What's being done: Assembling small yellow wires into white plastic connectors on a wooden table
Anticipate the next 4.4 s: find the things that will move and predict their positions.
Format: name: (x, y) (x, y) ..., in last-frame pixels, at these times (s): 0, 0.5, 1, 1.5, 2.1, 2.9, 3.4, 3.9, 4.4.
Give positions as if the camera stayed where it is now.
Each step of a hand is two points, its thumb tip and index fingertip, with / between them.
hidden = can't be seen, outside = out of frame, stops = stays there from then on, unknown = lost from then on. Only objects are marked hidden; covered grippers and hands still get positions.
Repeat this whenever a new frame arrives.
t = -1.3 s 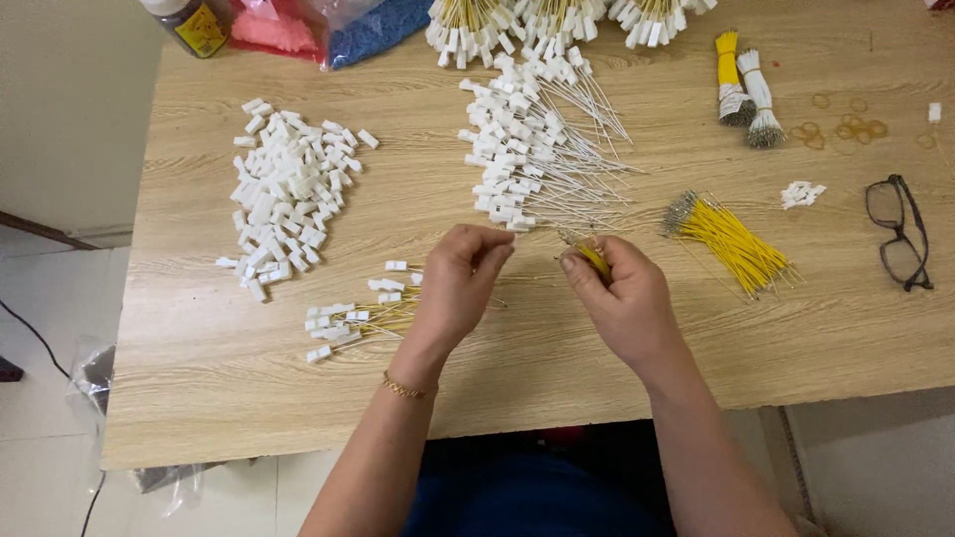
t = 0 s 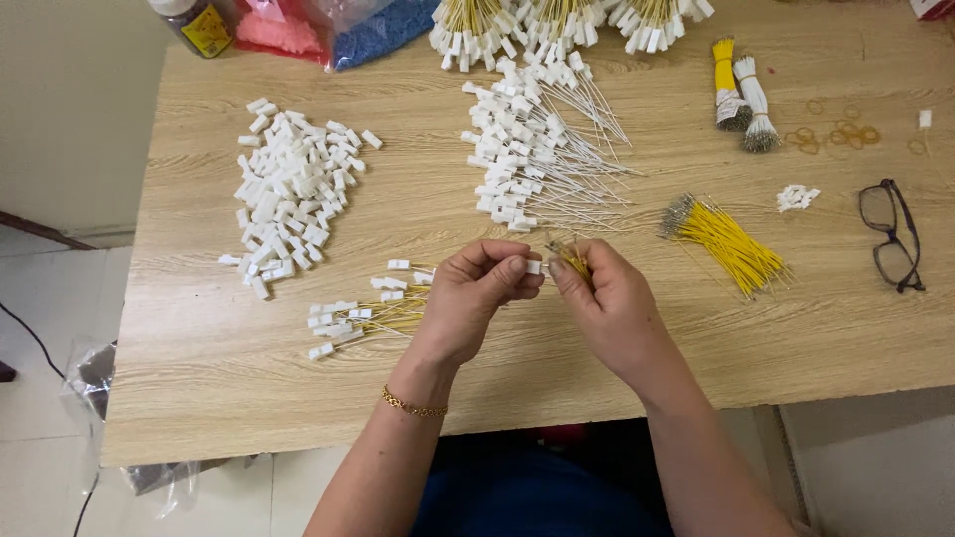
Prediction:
small bunch of yellow wires: (570, 258) (561, 264) (556, 267) (665, 225) (607, 245) (592, 261) stops
white plastic connector with wire: (533, 267) (536, 272) (530, 282) (486, 258) (435, 231) stops
left hand: (522, 260)/(525, 250) (526, 264)/(528, 257) (521, 278)/(521, 270) (453, 241)/(451, 235) (528, 233)/(531, 216) (546, 259)/(553, 250) (538, 258)/(536, 241) stops
right hand: (558, 261)/(557, 272) (551, 265)/(557, 276) (542, 274)/(549, 289) (656, 223)/(641, 235) (586, 243)/(587, 262) (564, 259)/(569, 263) (568, 258)/(571, 252) (564, 262)/(573, 267) (569, 256)/(575, 266)

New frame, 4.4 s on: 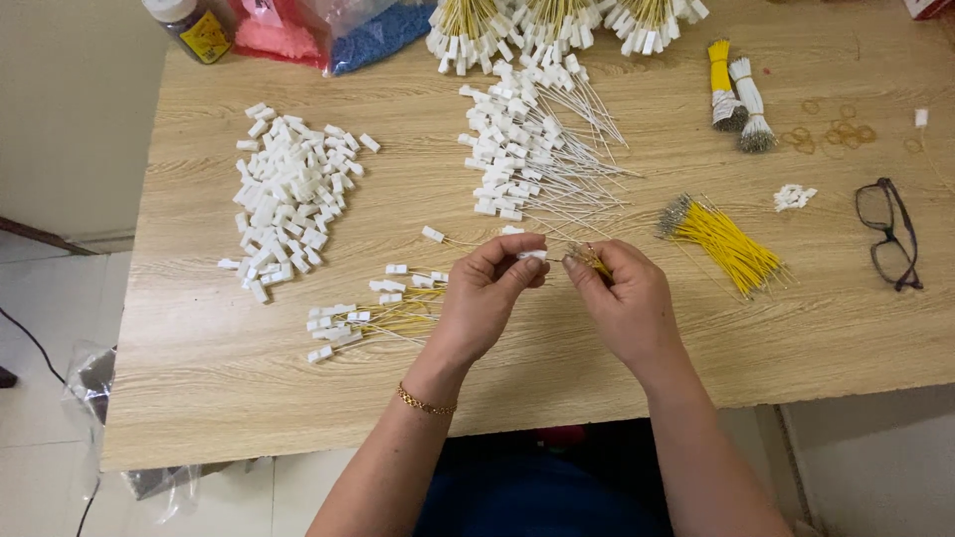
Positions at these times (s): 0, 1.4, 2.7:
small bunch of yellow wires: (595, 261) (594, 259) (612, 243)
white plastic connector with wire: (533, 257) (555, 262) hidden
left hand: (539, 262)/(540, 241) (543, 262)/(553, 245) (474, 274)/(463, 241)
right hand: (567, 257)/(573, 268) (567, 255)/(574, 268) (596, 241)/(583, 253)

